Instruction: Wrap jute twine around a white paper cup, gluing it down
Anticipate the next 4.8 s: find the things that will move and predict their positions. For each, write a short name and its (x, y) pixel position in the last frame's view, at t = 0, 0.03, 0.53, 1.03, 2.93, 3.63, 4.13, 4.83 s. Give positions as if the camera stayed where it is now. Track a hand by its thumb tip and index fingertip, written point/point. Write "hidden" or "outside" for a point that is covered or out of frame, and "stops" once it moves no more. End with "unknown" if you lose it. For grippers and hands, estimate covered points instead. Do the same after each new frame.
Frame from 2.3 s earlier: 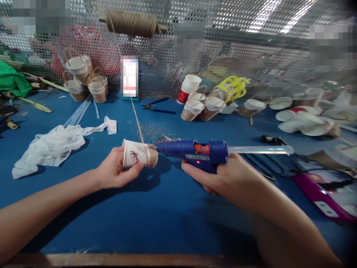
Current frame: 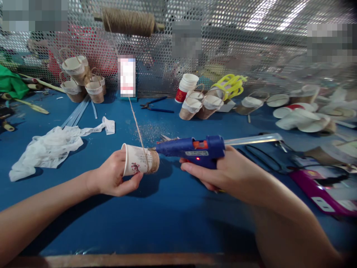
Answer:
white printed paper cup: (140, 160) (141, 161) (140, 160) (139, 156) (137, 151) (141, 159) (137, 172) (135, 175)
blue hot glue gun: (195, 150) (194, 150) (194, 150) (196, 151) (193, 158) (190, 121) (172, 129) hidden
jute twine strand: (136, 125) (136, 125) (136, 125) (135, 123) (134, 122) (137, 123) (134, 131) (146, 118)
left hand: (142, 173)/(148, 176) (142, 174)/(149, 177) (141, 173)/(148, 176) (140, 166)/(146, 169) (140, 157)/(148, 156) (142, 169)/(146, 175) (139, 186)/(139, 194) (139, 179)/(143, 177)
right hand: (180, 165)/(188, 169) (180, 165)/(188, 170) (180, 165)/(188, 169) (181, 166)/(190, 171) (189, 172)/(185, 176) (183, 127)/(188, 131) (163, 129)/(166, 134) (145, 149)/(149, 151)

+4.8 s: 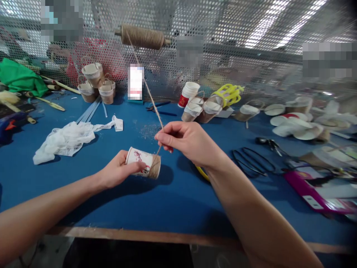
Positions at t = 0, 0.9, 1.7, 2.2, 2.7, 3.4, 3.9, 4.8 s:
white printed paper cup: (143, 163) (144, 165) (143, 164) (143, 158) (144, 160) (149, 194) (148, 170) (147, 170)
jute twine strand: (157, 113) (148, 123) (146, 127) (144, 125) (142, 114) (146, 137) (145, 127) (148, 131)
left hand: (147, 166)/(150, 166) (145, 174)/(140, 181) (146, 175)/(154, 176) (148, 155)/(151, 156) (151, 167)/(154, 163) (148, 209)/(150, 211) (150, 184)/(144, 187) (148, 178)/(150, 173)
right hand: (155, 137)/(158, 141) (148, 145)/(151, 149) (157, 158)/(160, 164) (157, 158)/(161, 160) (133, 82)/(134, 90) (164, 171)/(156, 179) (155, 147)/(148, 166) (156, 157)/(157, 158)

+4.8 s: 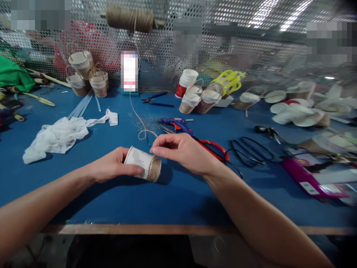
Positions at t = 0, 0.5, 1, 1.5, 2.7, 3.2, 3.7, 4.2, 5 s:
white printed paper cup: (143, 165) (141, 162) (143, 165) (144, 165) (135, 150) (136, 150) (134, 148) (135, 146) (136, 141)
jute twine strand: (142, 124) (143, 126) (142, 126) (142, 126) (138, 119) (137, 119) (136, 118) (134, 114) (134, 111)
left hand: (144, 173)/(146, 167) (145, 163)/(147, 162) (146, 167)/(148, 168) (148, 171)/(148, 171) (135, 141)/(144, 140) (136, 141)/(144, 141) (136, 140)/(142, 140) (139, 132)/(145, 137) (144, 135)/(146, 137)
right hand: (151, 151)/(153, 152) (154, 149)/(158, 152) (152, 146)/(156, 150) (150, 148)/(153, 153) (146, 153)/(150, 150) (148, 152)/(153, 150) (147, 153)/(151, 150) (152, 153)/(154, 154) (180, 128)/(181, 126)

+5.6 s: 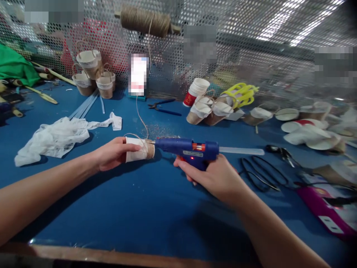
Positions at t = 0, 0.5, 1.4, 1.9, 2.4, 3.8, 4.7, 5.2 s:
blue hot glue gun: (191, 150) (185, 156) (180, 161) (181, 162) (181, 160) (182, 156) (180, 160) hidden
left hand: (145, 147)/(150, 146) (147, 145)/(152, 145) (143, 140)/(147, 144) (144, 139)/(146, 146) (145, 141)/(150, 143) (146, 144)/(152, 145) (144, 138)/(147, 143) (144, 138)/(148, 143)
right hand: (177, 160)/(177, 164) (176, 165)/(174, 166) (180, 166)/(176, 172) (180, 166)/(180, 172) (182, 164)/(181, 169) (179, 158)/(174, 162) (182, 163)/(176, 171) unknown

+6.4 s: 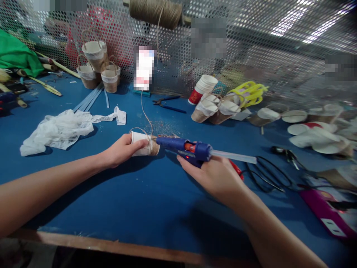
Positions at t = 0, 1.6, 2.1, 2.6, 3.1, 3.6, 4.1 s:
blue hot glue gun: (188, 149) (190, 149) (190, 152) (188, 157) (186, 158) (190, 154) (190, 150)
right hand: (183, 155)/(179, 156) (181, 156)/(193, 171) (185, 160)/(181, 161) (189, 165)/(183, 168) (196, 168)/(181, 166) (189, 159)/(179, 163) (184, 158)/(182, 159)

